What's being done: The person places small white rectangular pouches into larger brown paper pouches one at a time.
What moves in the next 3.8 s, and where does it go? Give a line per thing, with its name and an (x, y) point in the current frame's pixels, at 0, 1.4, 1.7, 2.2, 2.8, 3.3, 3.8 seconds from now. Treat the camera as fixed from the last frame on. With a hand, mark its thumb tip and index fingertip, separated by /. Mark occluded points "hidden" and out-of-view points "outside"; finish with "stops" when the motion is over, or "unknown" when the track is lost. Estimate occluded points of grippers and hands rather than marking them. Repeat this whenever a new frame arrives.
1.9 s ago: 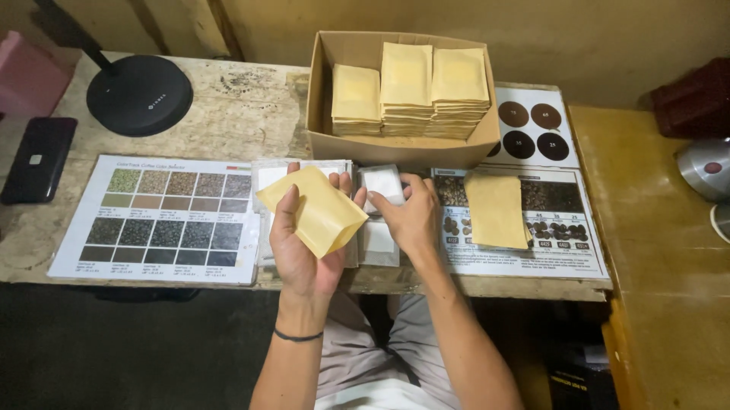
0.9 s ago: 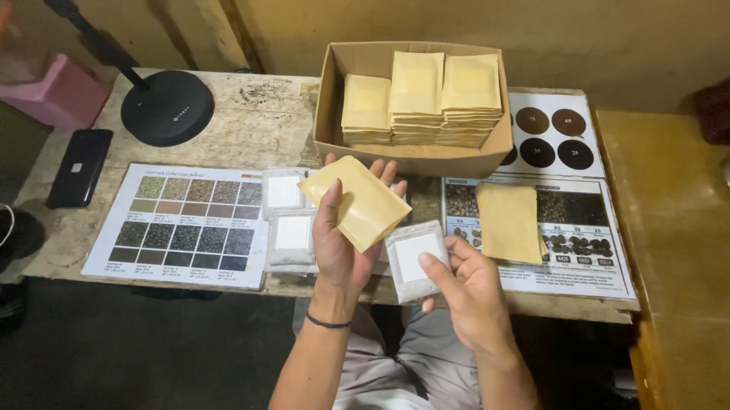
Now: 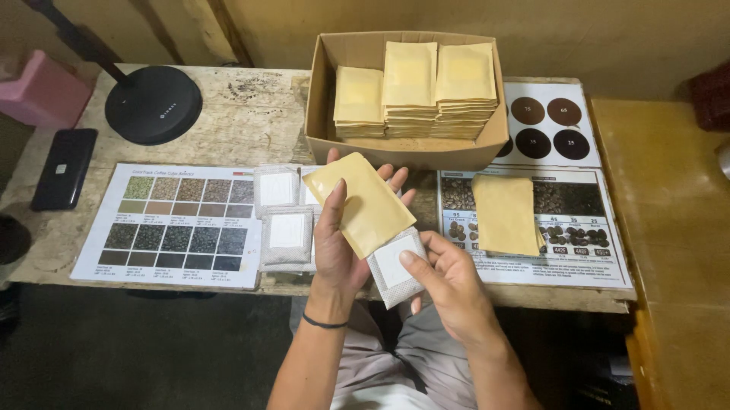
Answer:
brown paper pouch: (359, 204) (362, 210) (362, 208) (365, 210) (385, 204) (370, 210) (368, 213)
small white pouch: (399, 265) (400, 272) (400, 269) (398, 267) (429, 263) (400, 263) (392, 259)
left hand: (343, 185)/(337, 151) (349, 191)/(349, 154) (348, 189)/(346, 153) (353, 192)/(370, 157) (354, 199)/(338, 157) (352, 192)/(347, 161) (350, 192)/(350, 166)
right hand: (402, 255)/(397, 251) (405, 242)/(407, 236) (397, 257)/(414, 233) (400, 249)/(416, 230) (416, 240)/(413, 237) (412, 262)/(400, 254) (409, 259)/(399, 253)

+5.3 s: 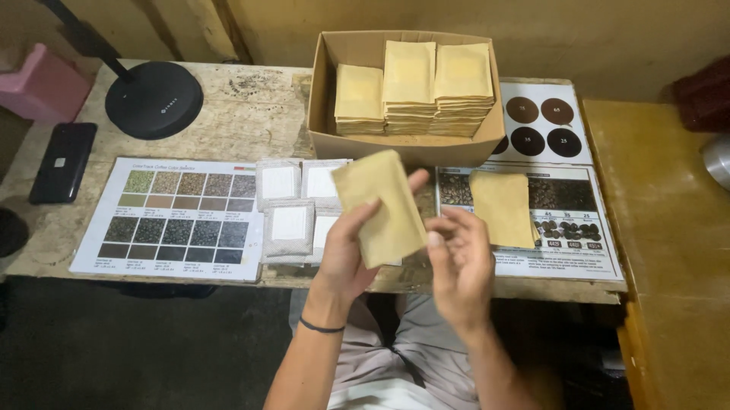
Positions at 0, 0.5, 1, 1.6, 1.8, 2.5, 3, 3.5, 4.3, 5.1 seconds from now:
brown paper pouch: (380, 208) (404, 202) (395, 199) (348, 110) (344, 65) (358, 87) (358, 81) (360, 90) stops
brown paper pouch: (502, 208) (502, 208) (502, 208) (502, 208) (502, 208) (502, 208) (502, 208) (502, 208) (498, 208) (434, 249)
left hand: (380, 198)/(398, 169) (402, 236)/(392, 224) (399, 233)/(388, 220) (343, 130)/(329, 124) (344, 81)/(315, 48) (349, 99)/(344, 92) (374, 116)/(366, 119) (468, 234)/(473, 227) (485, 247)/(483, 239) (395, 230)/(397, 232)
right hand: (435, 232)/(443, 211) (419, 234)/(425, 250) (417, 231)/(425, 247) (404, 174)/(412, 168) (392, 147)/(399, 134) (392, 148)/(395, 137) (397, 154)/(399, 131) (495, 233)/(502, 204) (513, 236)/(502, 225) (472, 250)/(478, 272)

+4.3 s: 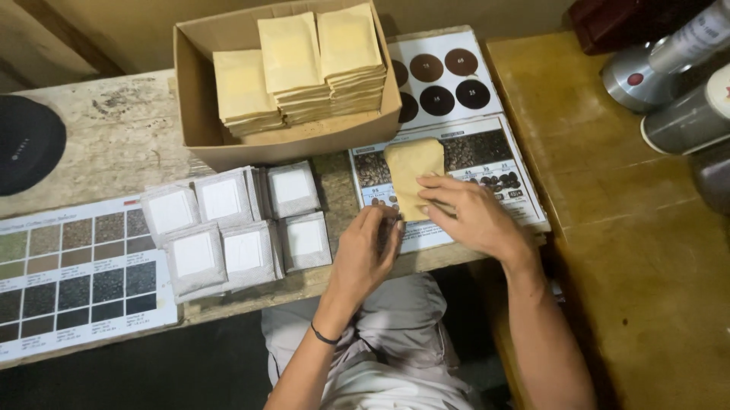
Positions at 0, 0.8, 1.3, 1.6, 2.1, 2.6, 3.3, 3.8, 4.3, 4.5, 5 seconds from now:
brown paper pouch: (415, 179) (354, 239) (325, 220) (315, 224) (312, 239) (306, 232) (316, 210) (325, 220) (322, 222) (327, 224) (330, 215)
left hand: (401, 227)/(398, 219) (298, 237)/(301, 237) (334, 259)/(328, 228) (323, 262)/(322, 248) (329, 268)/(319, 255) (314, 258)/(313, 259) (310, 230)/(303, 225) (264, 217)/(268, 216) (260, 220)/(264, 219) (258, 218)/(264, 214) (277, 229)/(276, 229)
right hand: (428, 208)/(417, 198) (387, 234)/(398, 255) (345, 246)/(330, 222) (331, 250)/(322, 235) (325, 256)/(315, 247) (311, 274)/(308, 248) (341, 226)/(337, 227) (357, 214)/(356, 214) (361, 206)/(360, 196) (363, 207)/(361, 210) (371, 199)/(366, 203)

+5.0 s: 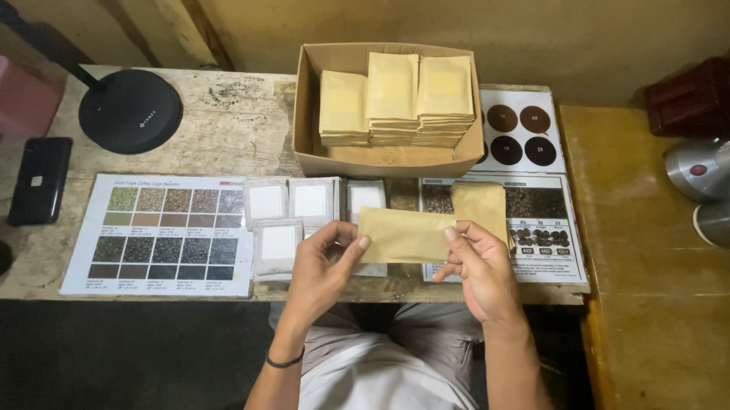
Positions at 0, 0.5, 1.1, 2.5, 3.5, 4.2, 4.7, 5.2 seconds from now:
brown paper pouch: (406, 236) (406, 236) (364, 219) (296, 214) (327, 201) (333, 203) (340, 208) (340, 208)
small white pouch: (365, 197) (365, 197) (365, 197) (374, 207) (385, 255) (382, 260) (381, 267) (380, 268)
left hand: (371, 242)/(368, 241) (359, 243)/(361, 249) (319, 204)/(327, 178) (270, 193)/(271, 169) (304, 181)/(296, 150) (312, 182)/(305, 152) (323, 184)/(315, 153) (322, 187)/(316, 153)
right hand: (450, 232)/(443, 234) (453, 232)/(444, 238) (378, 256)/(381, 258) (378, 215)/(391, 202) (392, 248)/(388, 244) (385, 251)/(375, 250) (387, 238)/(370, 251) (383, 240)/(371, 256)

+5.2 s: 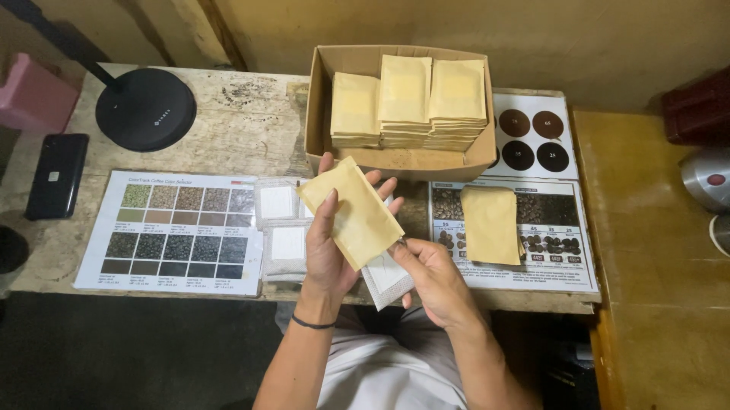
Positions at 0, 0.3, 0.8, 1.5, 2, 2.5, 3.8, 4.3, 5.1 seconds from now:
left hand: (334, 191)/(328, 156) (335, 192)/(323, 156) (331, 192)/(320, 160) (335, 197)/(323, 166) (337, 198)/(330, 164) (341, 199)/(332, 162) (340, 199)/(329, 162) (352, 206)/(333, 160) (347, 191)/(341, 164)
right hand: (393, 244)/(380, 260) (404, 236)/(389, 245) (399, 241)/(396, 245) (392, 240)/(394, 243) (400, 248)/(408, 233) (403, 245)/(418, 234) (398, 265)/(412, 240) (402, 252)/(410, 233) (408, 251)/(396, 253)

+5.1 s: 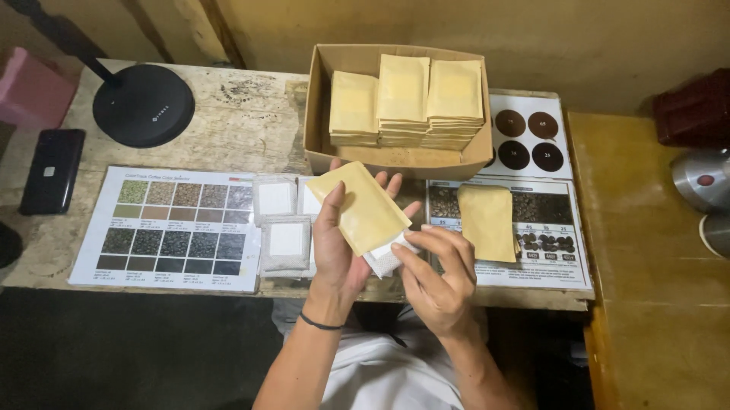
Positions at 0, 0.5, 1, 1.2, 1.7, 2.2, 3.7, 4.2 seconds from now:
brown paper pouch: (358, 208) (359, 212) (356, 210) (358, 214) (359, 213) (359, 213) (373, 214) (367, 217)
left hand: (344, 186)/(339, 160) (343, 188)/(344, 171) (346, 190)/(343, 169) (340, 189)/(341, 161) (345, 189)/(349, 163) (344, 189)/(349, 169) (362, 206)/(394, 183) (348, 193)/(378, 187)
right hand: (404, 246)/(393, 247) (402, 252)/(389, 246) (397, 248)/(384, 242) (402, 248)/(388, 246) (395, 248)/(385, 247) (401, 253)/(386, 246) (393, 245)/(389, 265) (394, 260)/(385, 244)

